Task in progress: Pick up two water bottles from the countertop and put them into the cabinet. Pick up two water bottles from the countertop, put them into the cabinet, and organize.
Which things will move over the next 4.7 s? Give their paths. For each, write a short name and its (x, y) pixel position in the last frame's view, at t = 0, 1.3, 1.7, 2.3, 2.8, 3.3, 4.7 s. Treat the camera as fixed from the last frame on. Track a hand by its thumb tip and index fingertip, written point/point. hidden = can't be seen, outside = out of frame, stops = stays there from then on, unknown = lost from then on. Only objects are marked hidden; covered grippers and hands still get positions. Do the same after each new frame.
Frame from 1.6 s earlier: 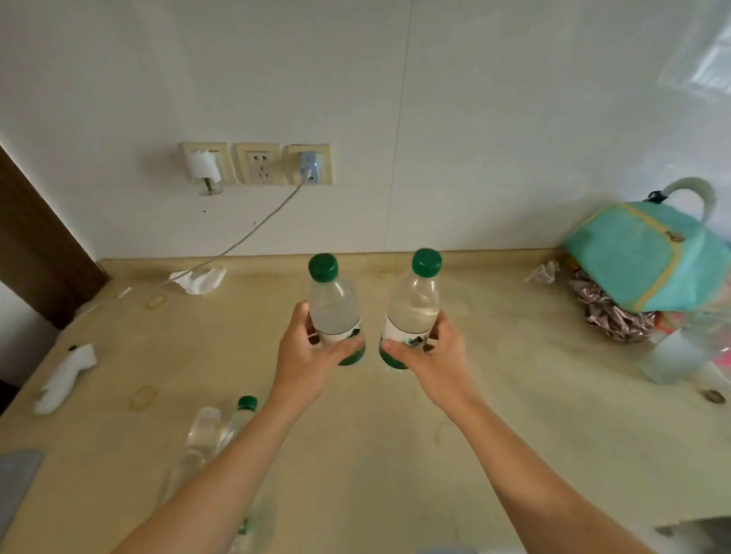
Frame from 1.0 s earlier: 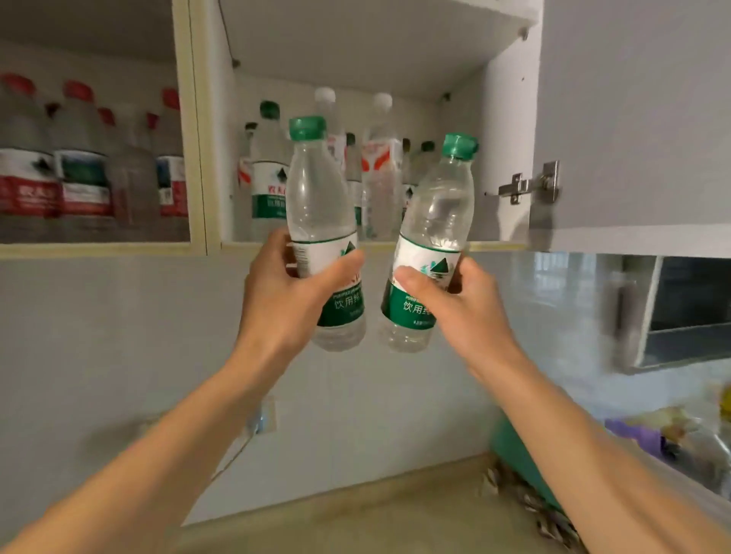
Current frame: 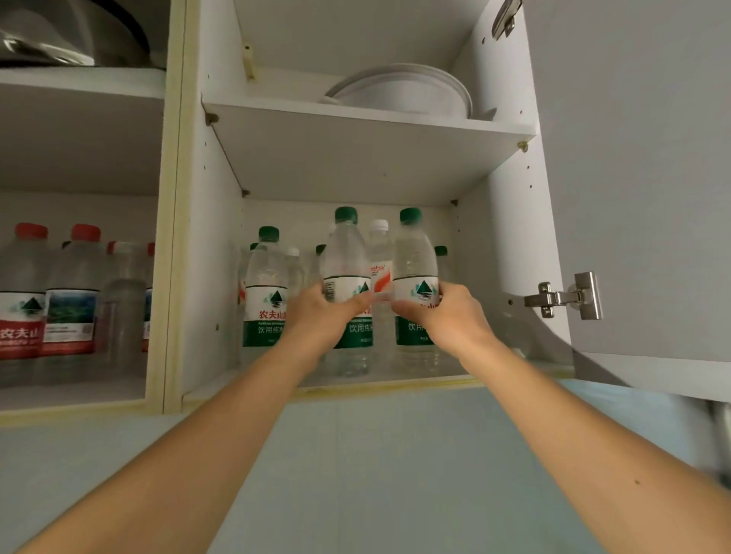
green-capped water bottle: (347, 292) (364, 282) stops
left hand: (374, 289)/(354, 288) (255, 404)/(250, 438) outside outside outside outside outside
right hand: (393, 298)/(407, 293) (288, 466)/(278, 459) outside outside outside outside outside

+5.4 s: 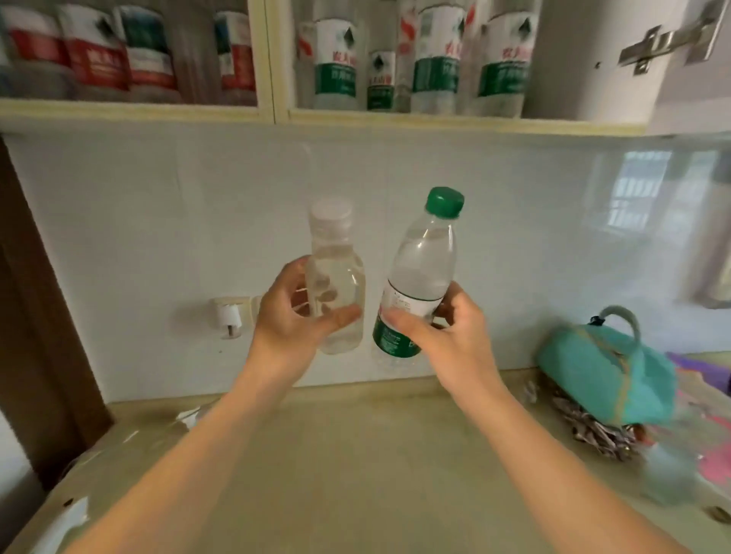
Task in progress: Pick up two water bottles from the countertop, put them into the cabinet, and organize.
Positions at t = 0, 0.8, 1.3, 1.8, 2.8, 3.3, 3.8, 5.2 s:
clear unlabeled white-capped bottle: (336, 278) outside (488, 6) (510, 22) (514, 29) stops
green-capped water bottle: (417, 276) outside (586, 6) (591, 25) (598, 26) stops
green-capped water bottle: (335, 51) (335, 51) (335, 51) (335, 51) (339, 41) (336, 43) (332, 40) (309, 41)
white-capped bottle with red and white label: hidden hidden outside outside outside outside outside (391, 7)
left hand: (359, 310)/(328, 265) outside (505, 33)/outside (533, 53)/outside (383, 47)/outside (364, 50)/outside (360, 52)/outside outside
right hand: (388, 314)/(410, 289) outside (557, 15)/(573, 7) (557, 67)/(599, 15) outside outside outside (358, 46)/(363, 30)

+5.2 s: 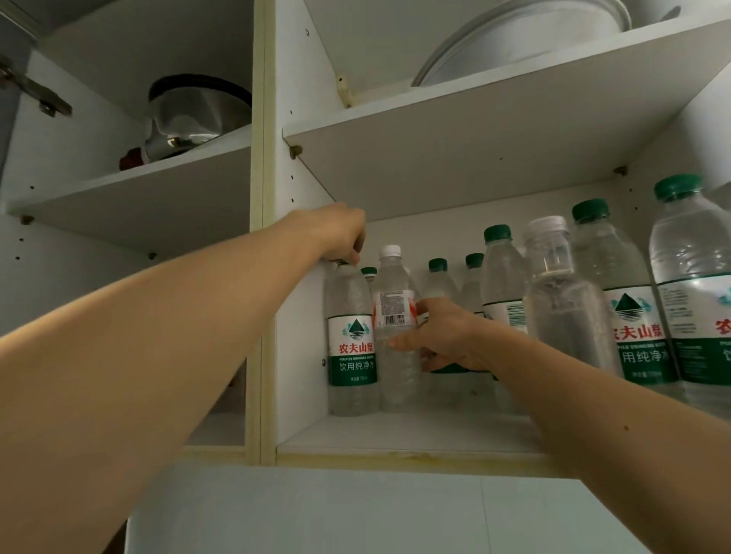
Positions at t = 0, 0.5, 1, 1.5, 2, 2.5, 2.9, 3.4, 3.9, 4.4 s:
green-capped water bottle: (506, 314) (506, 314) (506, 314) (506, 314) (510, 320) (513, 321) (474, 323) (460, 324) (447, 325) (444, 325)
clear unlabeled white-capped bottle: (568, 320) (568, 320) (568, 320) (568, 320) (572, 325) (610, 324) (596, 323) (549, 326) (508, 331) (492, 328)
left hand: (357, 258)/(353, 251) (361, 261)/(359, 251) (373, 239)/(367, 228) (463, 256)/(450, 233) (532, 307)/(497, 283) (537, 332)/(512, 294) (502, 336)/(463, 237) (498, 342)/(469, 256) (479, 342)/(451, 261) (426, 375)/(424, 270)
right hand: (387, 343)/(395, 324) (383, 340)/(400, 319) (381, 337)/(398, 319) (542, 300)/(578, 237) (552, 363)/(594, 286) (595, 356)/(632, 296) (584, 357)/(613, 284) (537, 362)/(561, 295) (500, 363)/(518, 314) (511, 365)/(505, 294)

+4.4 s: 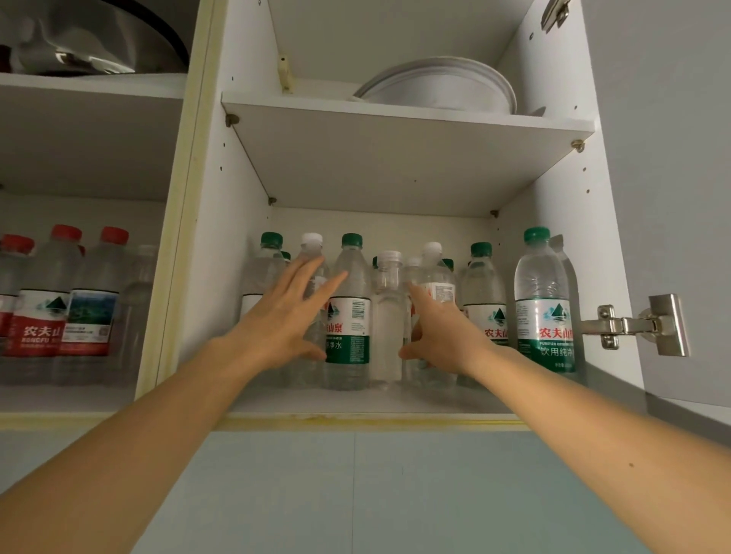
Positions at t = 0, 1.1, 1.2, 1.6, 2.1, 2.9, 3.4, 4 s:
left hand: (325, 356)/(340, 262) (347, 357)/(344, 269) (355, 353)/(352, 267) (396, 354)/(394, 266) (395, 352)/(391, 272) (322, 350)/(322, 253) (446, 312)/(432, 230) (512, 271)/(498, 233)
right hand: (397, 352)/(401, 293) (420, 306)/(447, 281) (420, 321)/(441, 294) (424, 333)/(428, 324) (422, 352)/(427, 335) (426, 355)/(436, 333) (503, 304)/(509, 271) (542, 347)/(541, 300)

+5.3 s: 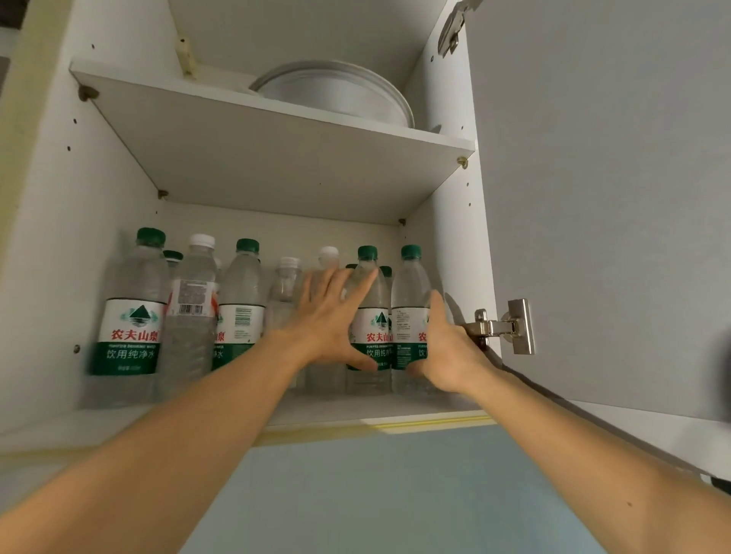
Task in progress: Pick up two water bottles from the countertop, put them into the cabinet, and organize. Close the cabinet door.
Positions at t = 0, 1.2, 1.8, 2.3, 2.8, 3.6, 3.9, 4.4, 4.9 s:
gray cabinet door: (611, 211) (611, 211) (611, 211) (611, 211) outside (305, 11) (274, 54) (268, 131) (144, 79)
left hand: (378, 366)/(372, 262) (373, 323)/(354, 252) (727, 144)/(630, 137) unknown
right hand: (415, 362)/(431, 288) (408, 333)/(417, 292) unknown

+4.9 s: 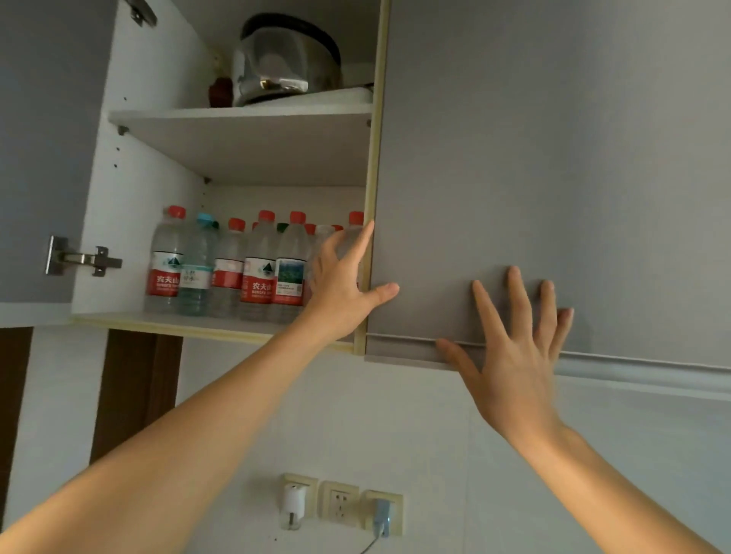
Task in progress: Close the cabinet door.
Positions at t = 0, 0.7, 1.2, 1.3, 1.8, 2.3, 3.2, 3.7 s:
gray cabinet door: (48, 160) (48, 160) (48, 160) outside outside (107, 94) (199, 156) (184, 162)
left hand: (396, 283)/(370, 218) outside unknown
right hand: (445, 338)/(479, 289) outside outside outside unknown

